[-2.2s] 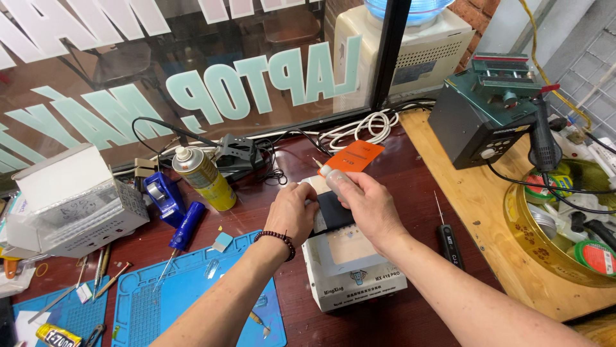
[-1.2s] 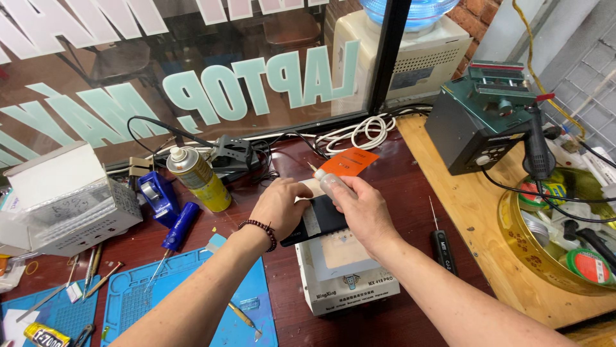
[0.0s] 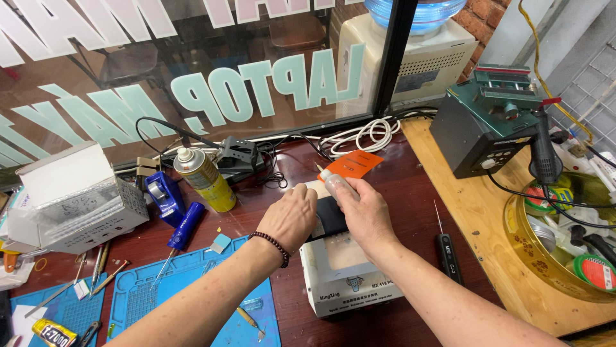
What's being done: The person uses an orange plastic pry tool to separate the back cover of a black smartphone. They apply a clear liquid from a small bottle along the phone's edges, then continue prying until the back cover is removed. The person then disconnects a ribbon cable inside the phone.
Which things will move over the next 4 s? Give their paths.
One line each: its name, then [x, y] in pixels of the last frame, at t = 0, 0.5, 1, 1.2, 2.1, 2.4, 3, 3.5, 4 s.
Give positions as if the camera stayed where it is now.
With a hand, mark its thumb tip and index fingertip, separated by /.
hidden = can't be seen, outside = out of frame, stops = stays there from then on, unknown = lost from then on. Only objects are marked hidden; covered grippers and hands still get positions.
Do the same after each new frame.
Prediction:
black OPPO smartphone: [327, 218] [327, 218] [327, 218] [327, 218] [327, 218] [327, 218] [327, 218] [337, 210] [342, 210]
small clear dropper bottle: [340, 187] [333, 186] [316, 188] [319, 187] [236, 224] [231, 220] [289, 185] [364, 185] [393, 181]
small whitish sticker label: hidden hidden [271, 194] [206, 221] [191, 245] [189, 245] [189, 232] stops
left hand: [311, 208]/[308, 204] [306, 210]/[299, 210] [259, 198]/[254, 201] [199, 220]/[192, 223] [189, 243]/[176, 243] [197, 242]/[182, 250] [242, 191]/[237, 191] [333, 230]/[314, 201] [332, 227]/[319, 201]
right hand: [335, 182]/[336, 184] [328, 184]/[335, 183] [316, 191]/[323, 181] [316, 188]/[325, 175] [233, 220]/[234, 219] [228, 214]/[230, 214] [293, 178]/[289, 178] [369, 180]/[364, 176] [392, 179]/[390, 173]

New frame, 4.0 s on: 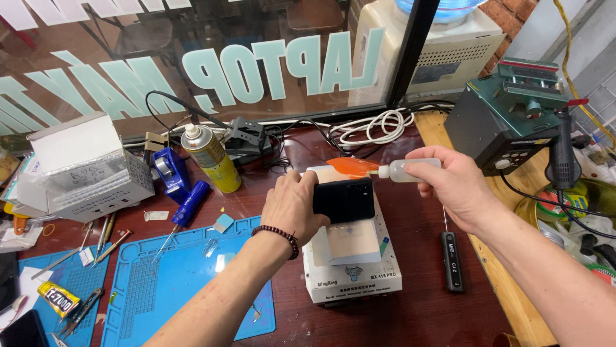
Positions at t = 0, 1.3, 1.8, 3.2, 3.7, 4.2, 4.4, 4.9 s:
black OPPO smartphone: [335, 201] [344, 203] [347, 200] [345, 199] [331, 177] [345, 172] [352, 171] [345, 166]
small clear dropper bottle: [410, 171] [429, 186] [405, 217] [403, 198] stops
orange plastic pry card: [353, 167] [353, 167] [353, 167] [400, 170] [407, 194] [406, 215] stops
left hand: [325, 224]/[311, 189] [335, 219]/[324, 197] [344, 213]/[335, 200] [320, 204]/[322, 189] [312, 175]/[317, 164] [331, 163]/[336, 149] [340, 162]/[342, 151] [344, 186]/[340, 176]
right hand: [409, 166]/[406, 160] [435, 186]/[422, 184] [398, 228]/[406, 212] [373, 179]/[369, 164] [368, 186]/[359, 181] [359, 196]/[362, 190] [362, 198]/[364, 192] [364, 194]/[363, 189]

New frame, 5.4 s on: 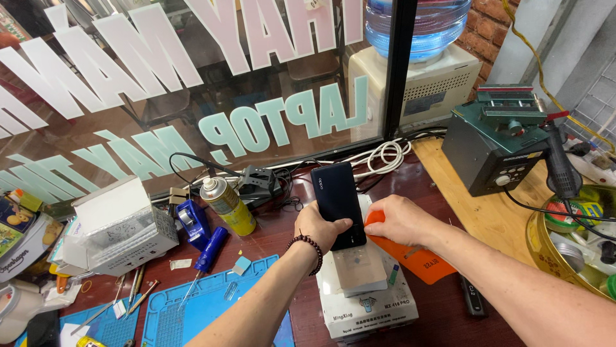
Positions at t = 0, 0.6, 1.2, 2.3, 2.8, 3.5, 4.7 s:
black OPPO smartphone: [339, 206] [339, 206] [339, 206] [333, 225] stops
orange plastic pry card: [410, 253] [409, 251] [412, 257] [405, 198] [389, 202] [413, 230] [415, 240]
left hand: [350, 224]/[342, 211] [350, 222]/[339, 210] [347, 224]/[342, 212] [309, 209]/[300, 225] [366, 223]/[356, 205] [368, 228]/[358, 206] [368, 238]/[366, 201]
right hand: [366, 230]/[367, 224] [370, 237]/[374, 233] [366, 234]/[368, 227] [365, 218]/[362, 209] [369, 213]/[366, 202] [377, 211]/[377, 199] [378, 211]/[380, 205]

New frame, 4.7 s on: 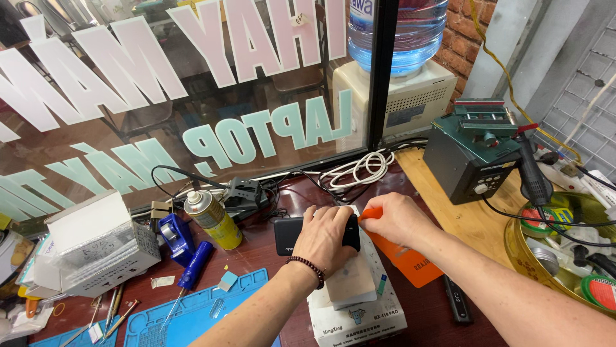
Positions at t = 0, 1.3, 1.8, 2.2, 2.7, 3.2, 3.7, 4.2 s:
black OPPO smartphone: [316, 236] [315, 237] [314, 236] [314, 237] [315, 236] [314, 237] [314, 236] [331, 235]
orange plastic pry card: [402, 253] [401, 254] [404, 264] [401, 262] [407, 274] [401, 274] [401, 276] [415, 222]
left hand: [354, 252]/[351, 213] [356, 251]/[348, 220] [356, 255]/[348, 220] [354, 255]/[347, 222] [355, 255]/[348, 220] [354, 254]/[346, 221] [353, 255]/[345, 220] [354, 199]/[334, 193]
right hand: [363, 223]/[365, 217] [363, 240]/[363, 233] [362, 248]/[364, 240] [358, 243]/[360, 233] [364, 249]/[366, 239] [363, 245]/[363, 241] [360, 252]/[362, 244] [371, 209]/[371, 205]

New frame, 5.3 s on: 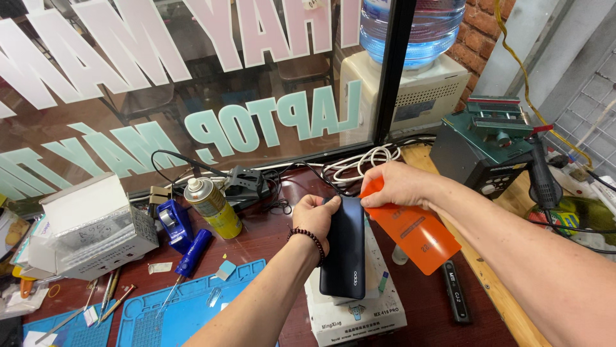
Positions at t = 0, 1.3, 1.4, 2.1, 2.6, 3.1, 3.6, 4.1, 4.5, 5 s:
black OPPO smartphone: [343, 248] [345, 239] [339, 247] [333, 267] stops
orange plastic pry card: [412, 227] [397, 212] [399, 227] [399, 258] [398, 258] [397, 259] [397, 258] [396, 259] [398, 255] [395, 247]
left hand: [340, 192]/[329, 200] [362, 217]/[340, 181] [358, 231]/[341, 194] [359, 259]/[339, 218] [359, 260]/[335, 216] [358, 258]/[333, 212] [358, 258]/[331, 207] [358, 256]/[337, 212] [358, 255]/[336, 217] [358, 254]/[338, 212]
right hand: [364, 206]/[364, 199] [352, 192]/[353, 181] [352, 206]/[353, 196] [359, 230]/[354, 221] [360, 229]/[363, 224] [359, 228]/[362, 225] [360, 226]/[362, 223] [359, 226]/[363, 221] [361, 224]/[362, 219] [362, 222]/[364, 221]

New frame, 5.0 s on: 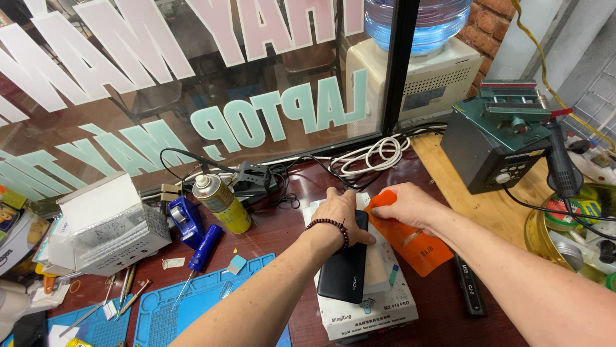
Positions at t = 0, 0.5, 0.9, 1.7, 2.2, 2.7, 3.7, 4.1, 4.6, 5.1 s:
black OPPO smartphone: [345, 258] [343, 260] [343, 260] [341, 260] [340, 260] [340, 259] [340, 257] [341, 253] [348, 222] [346, 224]
orange plastic pry card: [409, 238] [406, 239] [408, 242] [405, 240] [405, 241] [406, 240] [411, 254] [410, 255] [411, 234] [407, 230]
left hand: [372, 245]/[350, 204] [372, 248]/[350, 203] [369, 248]/[346, 206] [369, 248]/[345, 206] [369, 248]/[344, 206] [368, 248]/[344, 203] [367, 254]/[342, 209] [362, 265]/[330, 221] [365, 236]/[339, 209] [352, 270]/[345, 230]
right hand: [375, 213]/[377, 213] [366, 217]/[368, 216] [365, 220]/[368, 219] [371, 212]/[374, 213] [367, 222]/[370, 219] [366, 223]/[369, 220] [368, 230]/[371, 228] [365, 228]/[368, 225] [372, 202]/[374, 205] [372, 199]/[372, 202]

